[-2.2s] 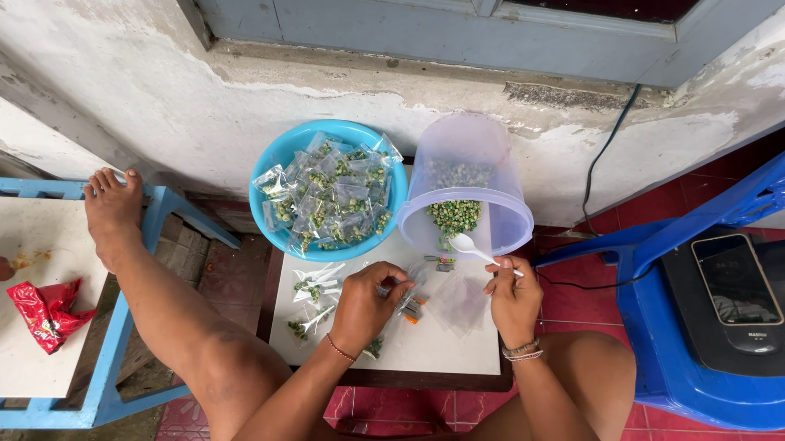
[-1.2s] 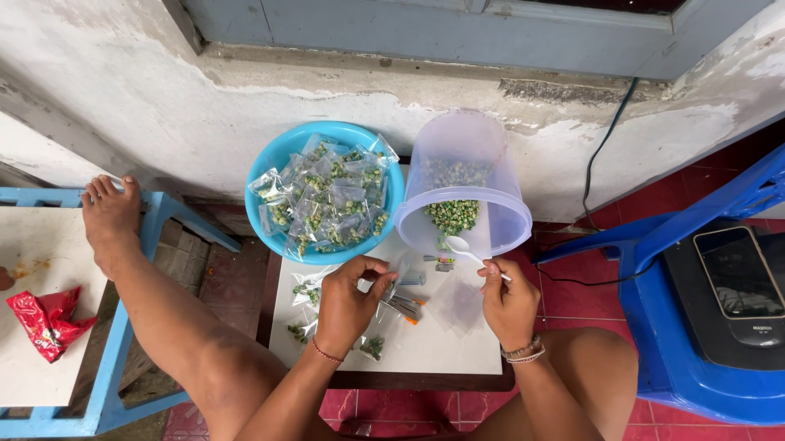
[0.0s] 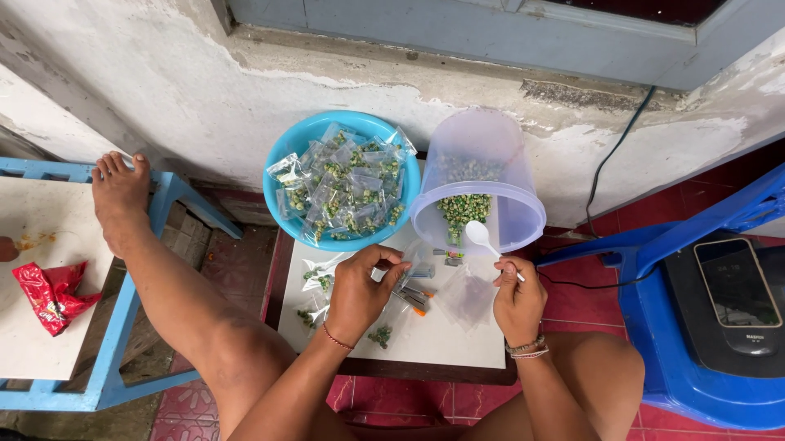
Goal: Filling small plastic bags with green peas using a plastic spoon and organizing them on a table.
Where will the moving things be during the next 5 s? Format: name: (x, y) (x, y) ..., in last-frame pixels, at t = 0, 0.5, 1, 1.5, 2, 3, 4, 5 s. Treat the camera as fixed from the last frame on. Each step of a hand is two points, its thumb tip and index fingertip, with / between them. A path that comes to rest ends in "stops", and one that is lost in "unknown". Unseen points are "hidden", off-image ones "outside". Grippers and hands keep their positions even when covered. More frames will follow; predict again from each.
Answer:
white plastic spoon: (486, 243) (470, 251) (465, 247) (468, 245) (471, 256) (487, 246) (474, 249) (480, 246)
small clear plastic bag with peas: (413, 262) (415, 262) (416, 262) (419, 267) (424, 267) (416, 272) (416, 268) (426, 272)
left hand: (409, 265)/(398, 264) (411, 265)/(400, 263) (412, 266)/(401, 265) (418, 270)/(410, 268) (420, 270)/(415, 269) (411, 262)/(402, 258) (408, 261)/(401, 258) (415, 275)/(415, 273)
right hand: (515, 263)/(504, 262) (500, 264)/(490, 265) (492, 267)/(482, 264) (503, 266)/(489, 263) (523, 281)/(503, 281) (529, 272)/(511, 269) (502, 267)/(494, 263) (502, 261)/(496, 260)

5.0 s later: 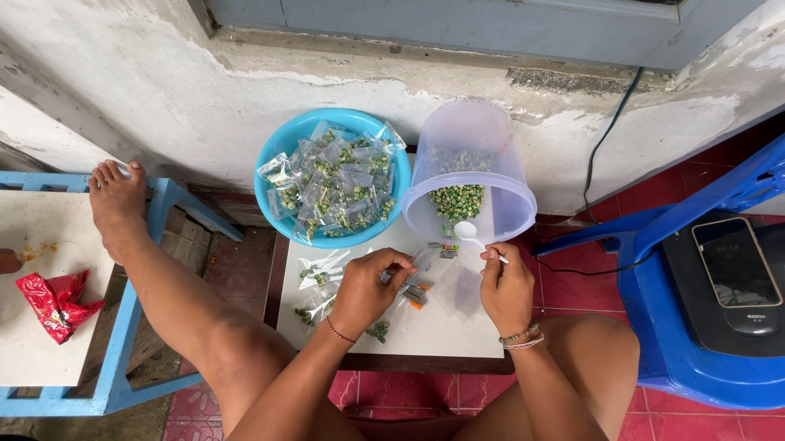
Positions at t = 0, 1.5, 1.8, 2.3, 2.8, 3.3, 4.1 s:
white plastic spoon: (473, 238) (455, 254) (478, 240) (460, 234) (461, 232) (471, 238) (466, 238)
right hand: (496, 251)/(490, 251) (498, 286)/(483, 282) (515, 259)/(502, 256) (483, 245)/(476, 245) (491, 247)/(479, 246) (511, 254)/(497, 253) (509, 247)/(497, 246)

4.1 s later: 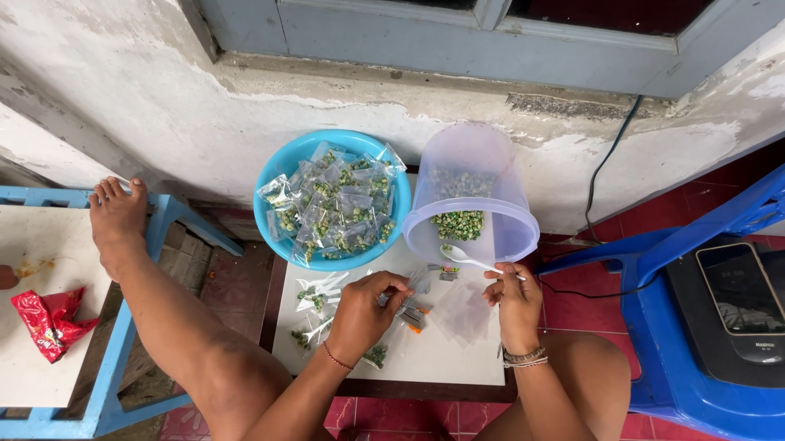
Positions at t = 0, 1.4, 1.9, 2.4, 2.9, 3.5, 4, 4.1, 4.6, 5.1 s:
white plastic spoon: (466, 258) (455, 273) (439, 275) (466, 253) (469, 252) (468, 255) (464, 258) (465, 257) (456, 267) (449, 258)
small clear plastic bag with peas: (415, 287) (412, 282) (408, 281) (405, 279) (368, 309) (358, 306) (362, 305) (363, 313) stops
left hand: (407, 290)/(403, 289) (409, 289)/(402, 283) (405, 283)/(400, 275) (401, 279)/(397, 268) (374, 310)/(364, 296) (348, 303)/(344, 296) (358, 296)/(357, 294) (358, 295)/(354, 295) (302, 316)/(298, 314) (273, 331)/(275, 324)
right hand: (509, 269)/(498, 267) (507, 291)/(491, 290) (482, 316)/(470, 308) (506, 288)/(485, 283) (505, 272)/(488, 274) (503, 274)/(489, 274) (497, 273)/(484, 274) (497, 274)/(487, 273) (468, 291)/(465, 280) (608, 349)/(612, 338)

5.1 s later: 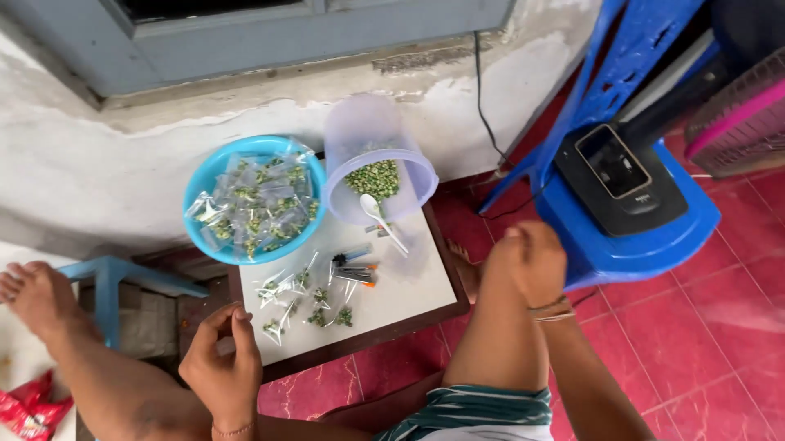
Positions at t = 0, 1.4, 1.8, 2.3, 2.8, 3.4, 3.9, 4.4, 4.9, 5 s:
small clear plastic bag: (405, 255) (405, 255) (405, 255) (405, 255) (405, 255) (405, 255) (407, 252) (380, 253) (381, 270) (368, 266)
left hand: (235, 313)/(236, 308) (273, 297)/(279, 291) (287, 285)/(290, 277) (302, 284)/(304, 273) (380, 285)/(391, 273) (397, 275)/(401, 267) (397, 271)/(404, 259) (365, 271)/(365, 245) (368, 281)/(364, 254) (366, 279)/(362, 256)
right hand: (515, 238)/(517, 228) (535, 266)/(523, 271) (546, 261)/(528, 267) (542, 260)/(512, 270) (542, 273)/(514, 264) (539, 255)/(518, 270) (543, 261)/(526, 276) (541, 255)/(526, 271) (394, 274)/(389, 251) (377, 274)/(374, 257)

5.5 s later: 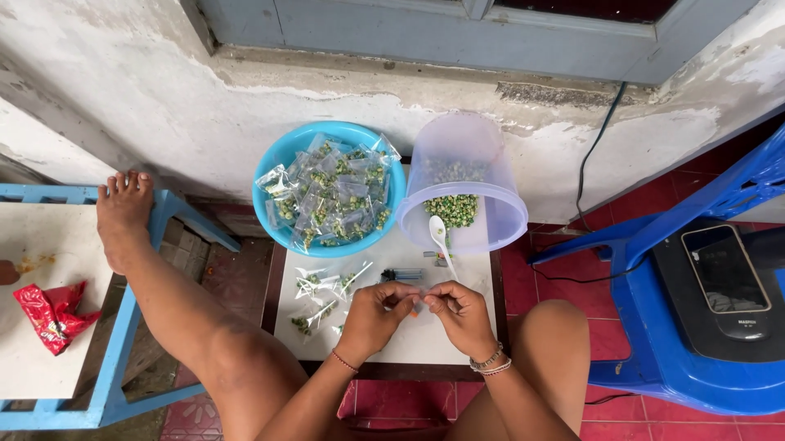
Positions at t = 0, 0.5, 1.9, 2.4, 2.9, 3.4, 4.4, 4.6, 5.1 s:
right hand: (429, 297)/(428, 297) (424, 298)/(423, 293) (415, 306)/(429, 291) (425, 293)/(433, 289) (431, 289)/(431, 287) (434, 286)/(432, 285) (419, 301)/(415, 295) (423, 299)/(420, 295) (430, 292)/(425, 288)

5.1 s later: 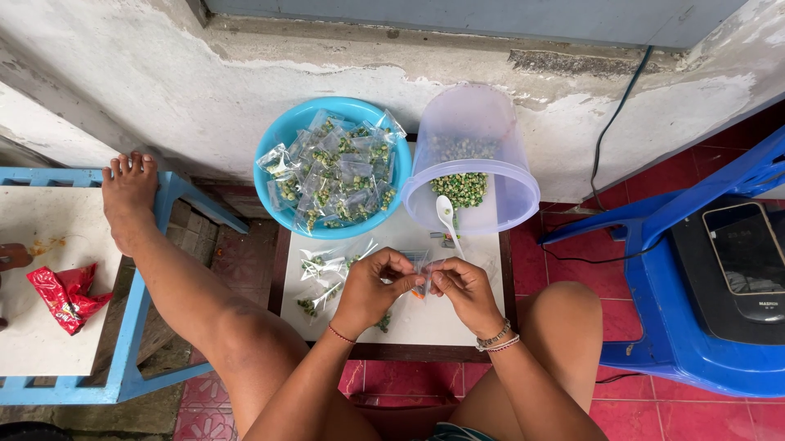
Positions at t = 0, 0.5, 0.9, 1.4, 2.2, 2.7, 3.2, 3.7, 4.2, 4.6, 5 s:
white plastic spoon: (449, 222) (449, 222) (449, 222) (451, 226) (452, 224) (452, 222) (456, 235) (452, 237) stops
small clear plastic bag: (422, 276) (424, 281) (423, 275) (420, 267) (413, 258) (416, 253) stops
left hand: (425, 282)/(414, 270) (429, 283)/(419, 270) (423, 279)/(414, 268) (418, 276)/(402, 264) (405, 259)/(408, 258) (404, 253)/(404, 249) (407, 249)/(411, 239) stops
right hand: (435, 274)/(430, 270) (425, 284)/(420, 275) (433, 276)/(429, 270) (459, 259)/(469, 247) (479, 249)/(474, 239) (486, 247)/(479, 236) (493, 260)/(485, 250) (490, 262)/(482, 251) (488, 265)/(478, 254) (484, 265)/(471, 256) (484, 267)/(472, 257)

